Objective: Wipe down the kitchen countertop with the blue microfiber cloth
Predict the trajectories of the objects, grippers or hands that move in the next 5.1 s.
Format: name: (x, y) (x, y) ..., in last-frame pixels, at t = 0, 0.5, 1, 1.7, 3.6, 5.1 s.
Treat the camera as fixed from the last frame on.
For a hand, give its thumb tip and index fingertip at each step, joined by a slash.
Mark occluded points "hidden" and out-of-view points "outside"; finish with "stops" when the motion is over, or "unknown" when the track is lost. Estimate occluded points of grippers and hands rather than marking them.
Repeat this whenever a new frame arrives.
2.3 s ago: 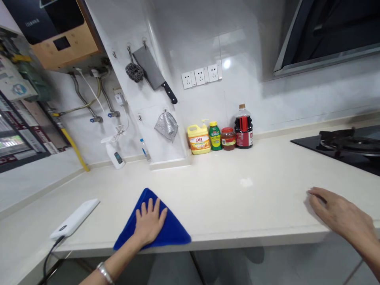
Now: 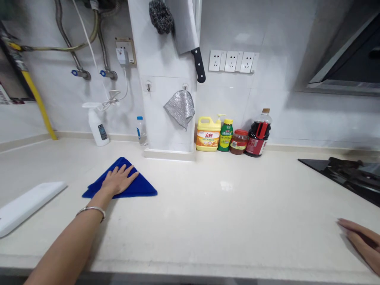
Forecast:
blue microfiber cloth: (121, 182) (113, 179) (149, 185) (223, 194) (117, 183) (221, 199)
left hand: (136, 173)/(132, 166) (131, 171)/(124, 164) (166, 179)/(160, 169) (241, 189)/(226, 176) (138, 170)/(131, 165) unknown

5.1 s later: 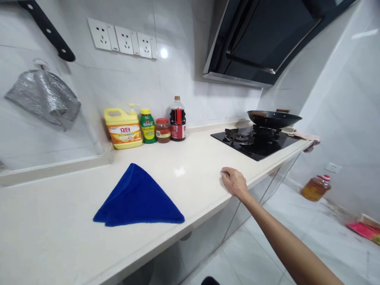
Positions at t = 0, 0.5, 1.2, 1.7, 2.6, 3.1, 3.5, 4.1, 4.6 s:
blue microfiber cloth: (137, 200) (137, 200) (137, 200) (137, 200) (138, 203) (139, 204) (126, 219) outside outside

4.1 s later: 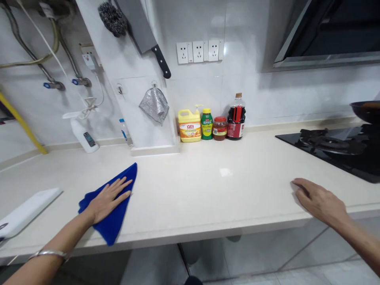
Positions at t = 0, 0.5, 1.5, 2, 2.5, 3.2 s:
blue microfiber cloth: (112, 203) (124, 197) (193, 152) (213, 152) (254, 153) (259, 182)
left hand: (130, 192)/(133, 181) (145, 189)/(142, 176) (209, 147)/(201, 143) (230, 149)/(221, 143) (275, 154)/(263, 146) (286, 186)/(277, 171)
right hand: (299, 189)/(294, 183) (306, 184)/(301, 177) (309, 181)/(300, 175) (309, 179)/(300, 173) (313, 178)/(301, 173) (317, 180)/(303, 174)

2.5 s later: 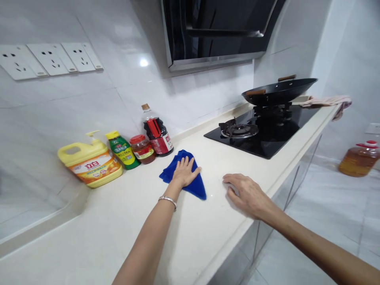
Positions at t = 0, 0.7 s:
blue microfiber cloth: (185, 173) (185, 224)
left hand: (201, 168)/(192, 159) (207, 223)/(202, 195)

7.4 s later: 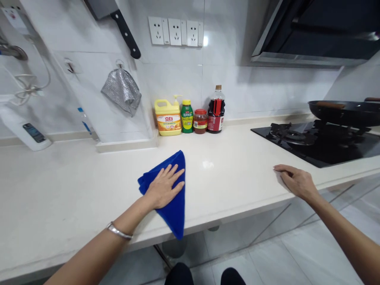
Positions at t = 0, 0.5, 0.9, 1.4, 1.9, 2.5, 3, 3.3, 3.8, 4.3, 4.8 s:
blue microfiber cloth: (168, 189) (107, 184) (119, 187) (174, 192) (181, 193) (171, 199) (167, 198) (176, 194) (205, 173) (214, 156) (221, 147)
left hand: (184, 183)/(184, 171) (126, 174)/(124, 165) (141, 174)/(136, 166) (195, 184)/(189, 172) (196, 192)/(198, 177) (191, 197)/(197, 186) (191, 200)/(193, 185) (200, 193)/(199, 180) (228, 175)/(225, 166) (231, 158)/(232, 154) (236, 148)/(237, 145)

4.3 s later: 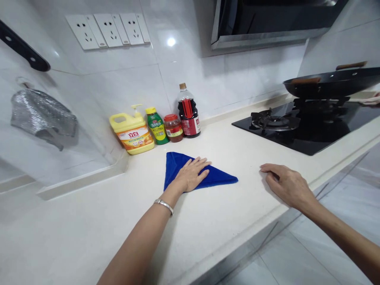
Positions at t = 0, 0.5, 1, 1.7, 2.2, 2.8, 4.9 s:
blue microfiber cloth: (191, 172) (200, 155) (196, 156) (170, 214) (138, 256) (91, 281) (71, 210)
left hand: (210, 171)/(212, 163) (216, 154)/(218, 149) (214, 152)/(213, 146) (196, 212)/(197, 192) (170, 247)/(173, 217) (123, 270)/(138, 235) (98, 192)/(70, 200)

